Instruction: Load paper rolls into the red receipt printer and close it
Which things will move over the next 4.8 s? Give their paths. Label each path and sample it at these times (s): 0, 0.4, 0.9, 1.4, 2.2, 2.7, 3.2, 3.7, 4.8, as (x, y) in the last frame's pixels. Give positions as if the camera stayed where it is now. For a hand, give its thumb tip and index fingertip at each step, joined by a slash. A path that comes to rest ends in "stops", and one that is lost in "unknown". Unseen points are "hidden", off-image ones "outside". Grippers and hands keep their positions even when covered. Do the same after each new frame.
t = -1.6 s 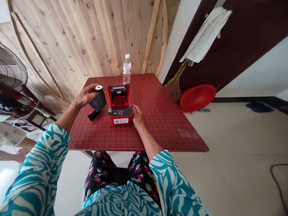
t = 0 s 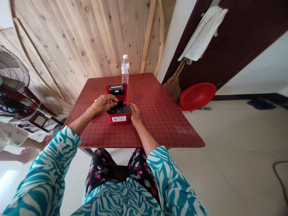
left hand: (116, 104)/(117, 103) (117, 112)/(118, 111) (119, 118)/(119, 114) (109, 109)/(111, 104) (104, 111)/(106, 106) (107, 107)/(105, 113) (108, 108)/(108, 108) stops
right hand: (131, 106)/(127, 104) (133, 101)/(130, 101) (131, 85)/(126, 86) (134, 101)/(128, 98) (139, 102)/(134, 99) (132, 106)/(129, 106) stops

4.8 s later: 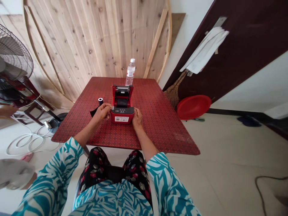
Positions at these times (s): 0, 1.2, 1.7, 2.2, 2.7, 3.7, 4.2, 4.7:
black paper roll with white core: (122, 103) (123, 103) (121, 103) (118, 93) (107, 100) stops
black paper roll with white core: (101, 102) (101, 102) (101, 102) (101, 102) (101, 102) (92, 93) (125, 102) (126, 102)
left hand: (111, 106)/(111, 106) (121, 104)/(124, 104) (121, 104)/(125, 104) (115, 93)/(117, 84) (105, 101)/(106, 97) (95, 93)/(96, 91) (120, 104)/(124, 103) (120, 104)/(124, 104)

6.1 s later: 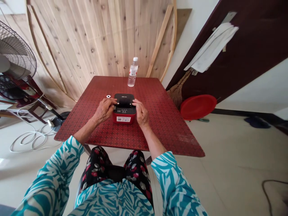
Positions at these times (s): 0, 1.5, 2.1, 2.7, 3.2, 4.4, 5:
left hand: (113, 106)/(118, 105) (113, 106)/(113, 107) (113, 106)/(113, 107) (113, 107)/(112, 107) (111, 102)/(112, 100) (124, 104)/(128, 103) (123, 99)/(125, 93)

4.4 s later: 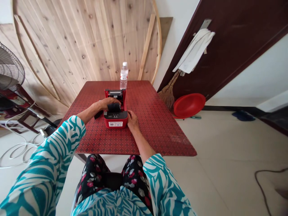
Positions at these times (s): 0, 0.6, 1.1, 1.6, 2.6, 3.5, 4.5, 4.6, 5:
black paper roll with white core: (99, 106) (99, 106) (99, 106) (101, 105) (117, 106) (115, 111) (115, 112) (115, 112) hidden
black paper roll with white core: (115, 107) (114, 104) (90, 109) stops
left hand: (116, 109)/(121, 108) (114, 104)/(116, 98) (92, 110)/(91, 105) (98, 107)/(100, 101) (115, 106)/(119, 106) (115, 109)/(115, 110) (115, 120)/(114, 117) (115, 121)/(115, 117) (110, 116)/(111, 113)
right hand: (127, 113)/(124, 112) (127, 113)/(124, 112) (128, 113)/(124, 112) (128, 113)/(124, 112) (128, 113)/(124, 111) (127, 113)/(124, 112) (129, 87)/(125, 85) (127, 87)/(123, 86) (131, 105)/(126, 101)

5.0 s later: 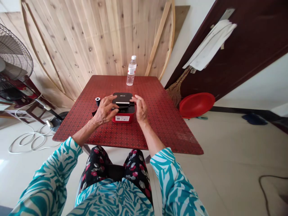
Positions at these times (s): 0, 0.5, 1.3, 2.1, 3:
left hand: (117, 109)/(118, 107) (112, 106)/(115, 105) (108, 103)/(109, 100) (111, 107)/(111, 107) (111, 105)/(111, 104)
right hand: (139, 99)/(133, 95) (137, 105)/(131, 100) (134, 107)/(131, 105) stops

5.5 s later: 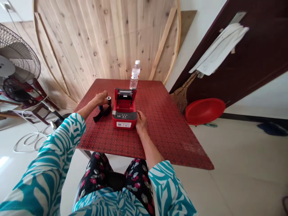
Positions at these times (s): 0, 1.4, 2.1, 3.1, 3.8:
black paper roll with white core: (101, 109) (125, 105) hidden (125, 112) hidden
left hand: (109, 103)/(107, 97) (123, 107)/(128, 103) unknown
right hand: (137, 113)/(133, 111) (137, 113)/(133, 111) (136, 112)/(132, 111) (139, 94)/(133, 94) (140, 111)/(133, 105)

